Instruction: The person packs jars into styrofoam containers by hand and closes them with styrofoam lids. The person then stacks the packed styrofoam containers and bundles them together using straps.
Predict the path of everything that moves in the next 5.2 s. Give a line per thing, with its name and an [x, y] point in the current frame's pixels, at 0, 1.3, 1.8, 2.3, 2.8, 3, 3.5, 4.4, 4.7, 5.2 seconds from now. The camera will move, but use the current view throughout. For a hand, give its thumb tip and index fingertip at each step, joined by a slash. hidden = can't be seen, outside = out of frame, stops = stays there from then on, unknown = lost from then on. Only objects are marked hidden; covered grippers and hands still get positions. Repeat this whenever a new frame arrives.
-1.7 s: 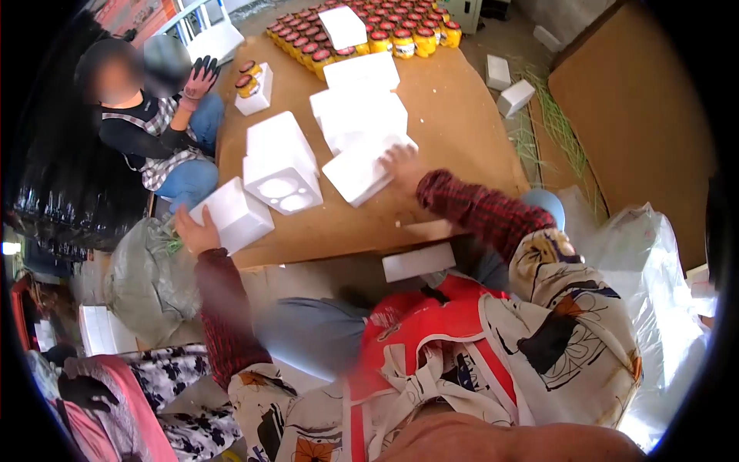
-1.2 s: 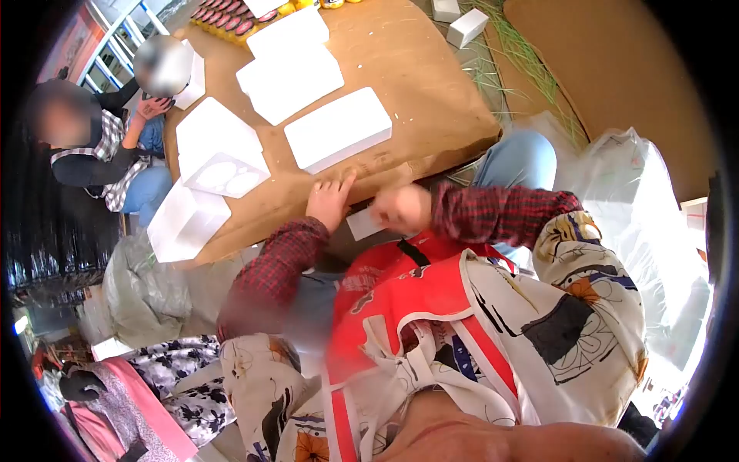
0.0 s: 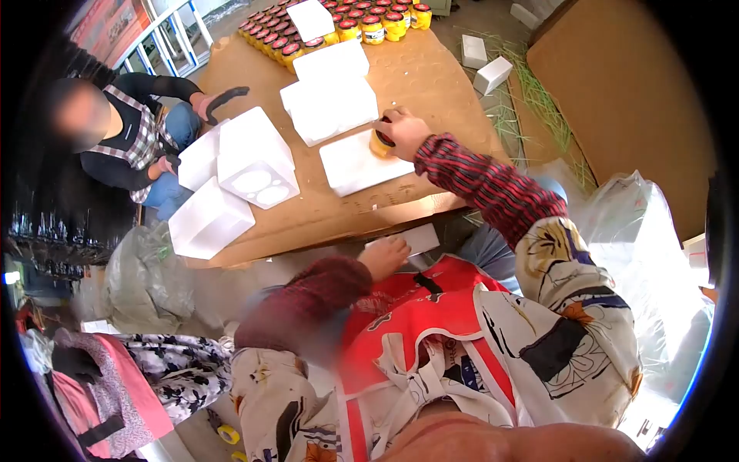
white styrofoam base tray: [361, 163] [361, 163] [361, 163] [361, 163] [361, 163] [361, 163] [368, 169] [313, 218] [244, 208] [244, 208]
white styrofoam lid: [413, 240] [402, 248] [397, 251] [377, 266] [350, 117] [363, 140] [369, 141] [310, 193] [247, 186] [247, 186]
yellow jar with red lid: hidden hidden [394, 207] [344, 152] [347, 161] hidden hidden hidden hidden hidden
white styrofoam base tray: [256, 158] [256, 158] [256, 158] [256, 158] [256, 158] [256, 158] [256, 158] [240, 171] [247, 129] [413, 162]
left hand: [401, 261]/[402, 249] [389, 233]/[397, 215] [401, 228]/[385, 183] [354, 165]/[335, 126] [316, 143]/[313, 131] [308, 140]/[313, 138] [331, 144]/[332, 141] [387, 199]/[380, 172] [409, 207]/[409, 190] [359, 193]/[364, 191]
right hand: [391, 153]/[373, 125] [417, 255]/[405, 243] [411, 243]/[410, 235] [417, 273]/[398, 241] [407, 134]/[389, 100] [401, 168]/[382, 149] [406, 117]/[397, 135] [248, 172]/[240, 136] [270, 147]/[265, 100] [452, 151]/[448, 157]

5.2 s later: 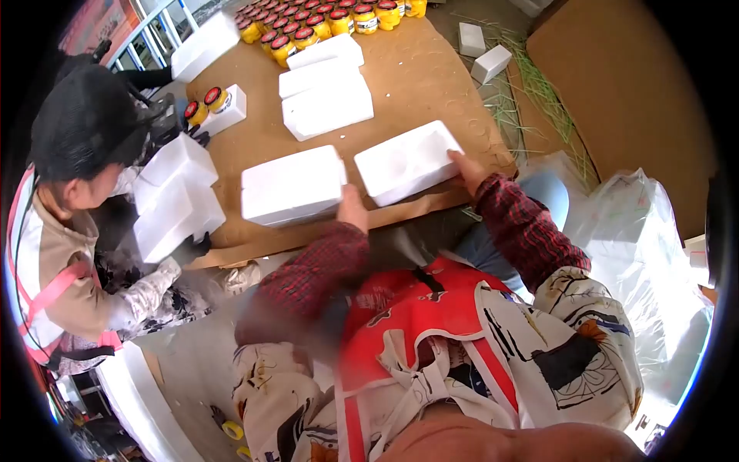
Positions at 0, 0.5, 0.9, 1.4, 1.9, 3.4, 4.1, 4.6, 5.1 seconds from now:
white styrofoam base tray: [409, 162] [369, 162] [369, 162] [369, 162] [369, 162] [369, 162] [355, 184] [203, 208] hidden
white styrofoam lid: [329, 109] [329, 109] [329, 109] [329, 109] [329, 109] [371, 156] [369, 137] [193, 180] [226, 196]
left hand: [352, 193]/[357, 191] [374, 251]/[364, 252] [354, 221]/[343, 213] [352, 222]/[346, 202] [383, 270]/[386, 240] [339, 163]/[313, 144] [303, 161]/[299, 153] [142, 215]/[155, 201] unknown
right hand: [451, 148]/[447, 153] [402, 258]/[404, 250] [407, 192]/[406, 178] [423, 194]/[417, 181] [439, 261]/[425, 225] [426, 175]/[412, 144] [408, 136]/[395, 144] [242, 207]/[243, 207] unknown

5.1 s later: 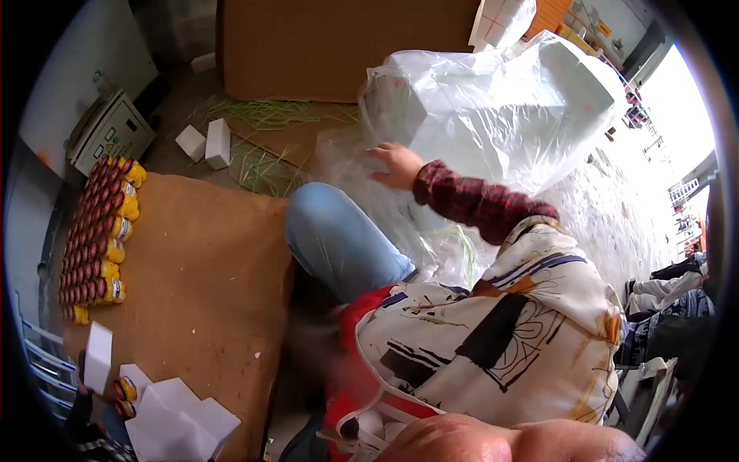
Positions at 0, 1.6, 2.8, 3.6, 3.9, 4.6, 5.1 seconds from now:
strapped bundle of styrofoam pieces: [485, 115] [460, 112] [116, 290] [119, 424] [111, 360] [127, 333] [136, 328]

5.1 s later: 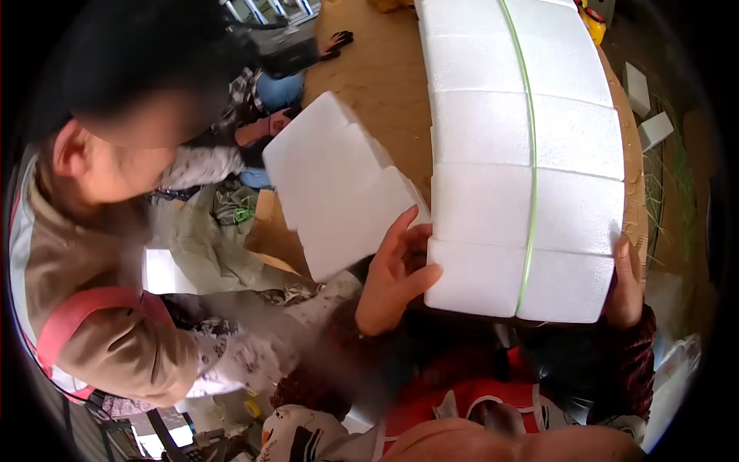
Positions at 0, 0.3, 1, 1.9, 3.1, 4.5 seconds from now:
strapped bundle of styrofoam pieces: [525, 150] [529, 179] [527, 183] [504, 184] [443, 86] [447, 66]
left hand: [438, 270]/[415, 211] [455, 278]/[437, 222] [466, 257]/[436, 211] [464, 233]/[453, 214] [395, 165]/[410, 192] [429, 207]/[408, 173]
right hand: [624, 237]/[598, 225] [621, 262]/[611, 239] [637, 245]/[620, 220] [580, 226]/[576, 211] [507, 158]/[508, 149] [454, 208]/[435, 191]

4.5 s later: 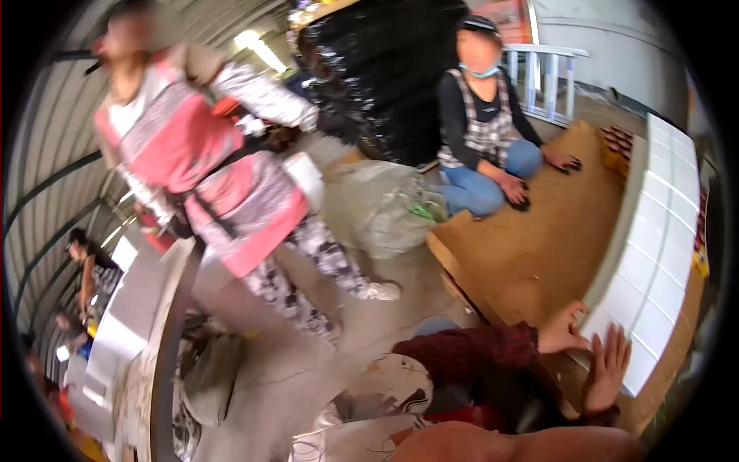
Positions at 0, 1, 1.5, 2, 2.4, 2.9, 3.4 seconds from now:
left hand: [583, 344]/[586, 310] [557, 414]/[591, 375] [561, 396]/[594, 378] [567, 395]/[598, 370] [572, 385]/[602, 363] stops
right hand: [598, 357]/[599, 336] [574, 397]/[588, 375] [580, 389]/[597, 365] unknown

